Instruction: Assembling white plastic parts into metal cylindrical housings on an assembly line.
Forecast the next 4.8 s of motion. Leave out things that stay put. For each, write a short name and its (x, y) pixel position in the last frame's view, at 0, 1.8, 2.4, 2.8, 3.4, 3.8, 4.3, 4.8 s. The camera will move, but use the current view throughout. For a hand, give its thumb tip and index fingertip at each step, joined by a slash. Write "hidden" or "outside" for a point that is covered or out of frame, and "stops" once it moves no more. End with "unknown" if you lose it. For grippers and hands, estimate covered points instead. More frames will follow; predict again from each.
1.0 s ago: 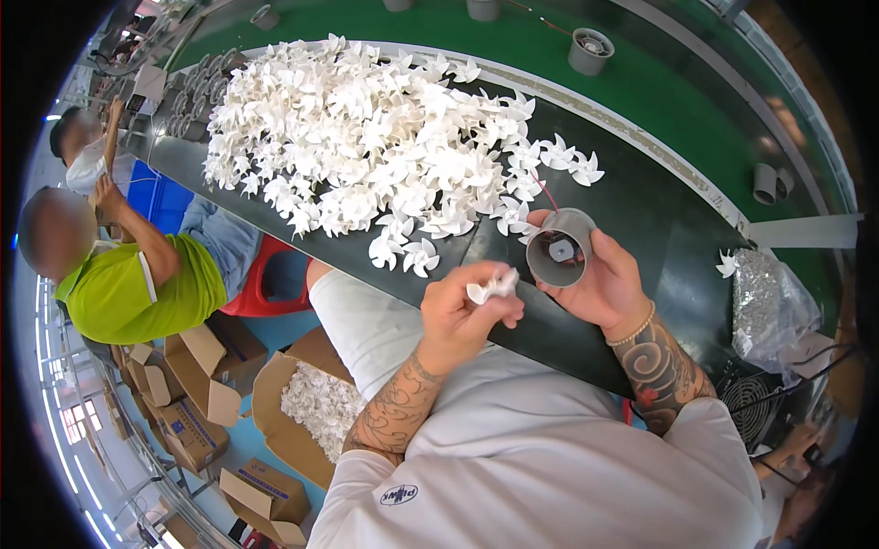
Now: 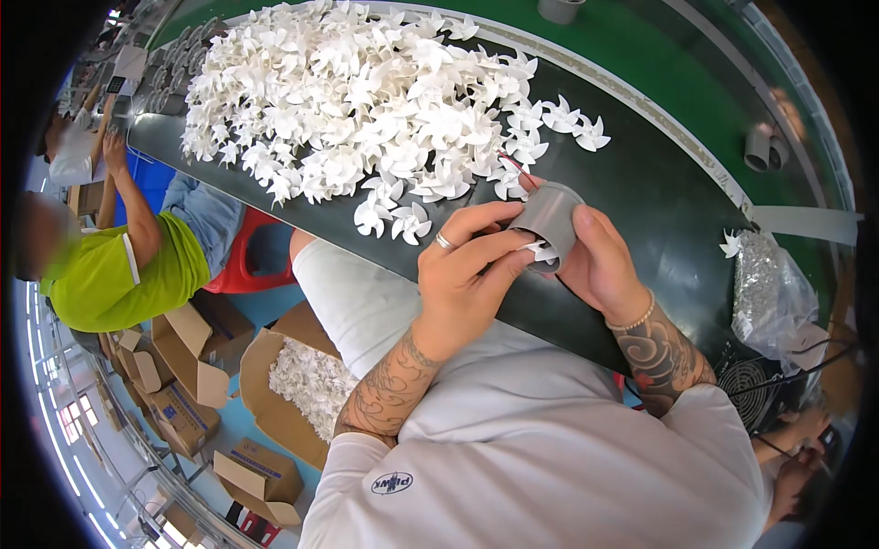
gray cylindrical housing: (547, 225) (587, 35) stops
gray cylindrical housing: (758, 148) (627, 141) (410, 351) (446, 345) (457, 345) (580, 72) (456, 60) (456, 60)
gray cylindrical housing: (777, 154) (777, 154) (777, 154) (777, 154) (777, 154) (777, 154) (686, 62) (616, 167)
white plastic fan blade: (409, 222) (462, 261) (513, 325) (509, 338) hidden hidden hidden hidden
white plastic fan blade: hidden hidden hidden hidden hidden hidden (388, 215) (408, 246)
left hand: (527, 256)/(529, 236) (461, 267)/(457, 246) (504, 315)/(503, 302) (509, 329)/(482, 327) (541, 333)/(519, 293) (391, 221)/(358, 190) (405, 235)/(377, 198) (413, 249)/(402, 233)
right hand: (582, 202)/(522, 188) (695, 105)/(670, 98) (546, 224)/(483, 219) (535, 264)/(482, 238) (553, 257)/(528, 249) (652, 57)/(665, 34) (685, 57)/(700, 56) (696, 105)/(648, 85)

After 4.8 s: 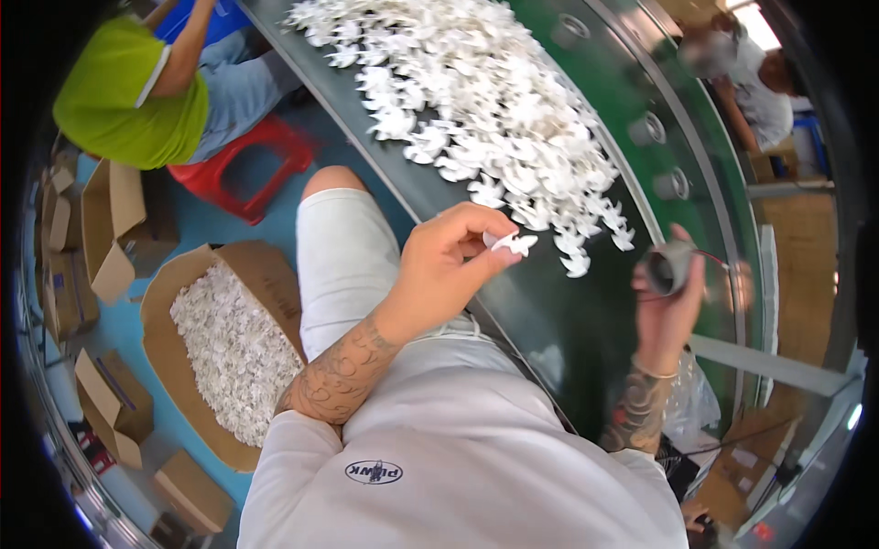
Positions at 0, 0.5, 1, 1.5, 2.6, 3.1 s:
gray cylindrical housing: (669, 268) (587, 295) (583, 300) (563, 314) (437, 188) hidden
white plastic fan blade: (511, 244) (563, 319) (562, 310) (528, 319) (557, 251) hidden
left hand: (515, 249)/(511, 232) (538, 318)/(550, 310) (552, 315)/(540, 302) (528, 333)/(524, 293) (510, 294)/(529, 263) (351, 229)/(348, 231)
right hand: (701, 254)/(676, 228) (616, 266)/(559, 240) (614, 267)/(553, 240) (584, 289)/(531, 271) (611, 205)/(549, 184) (697, 203)/(717, 205)

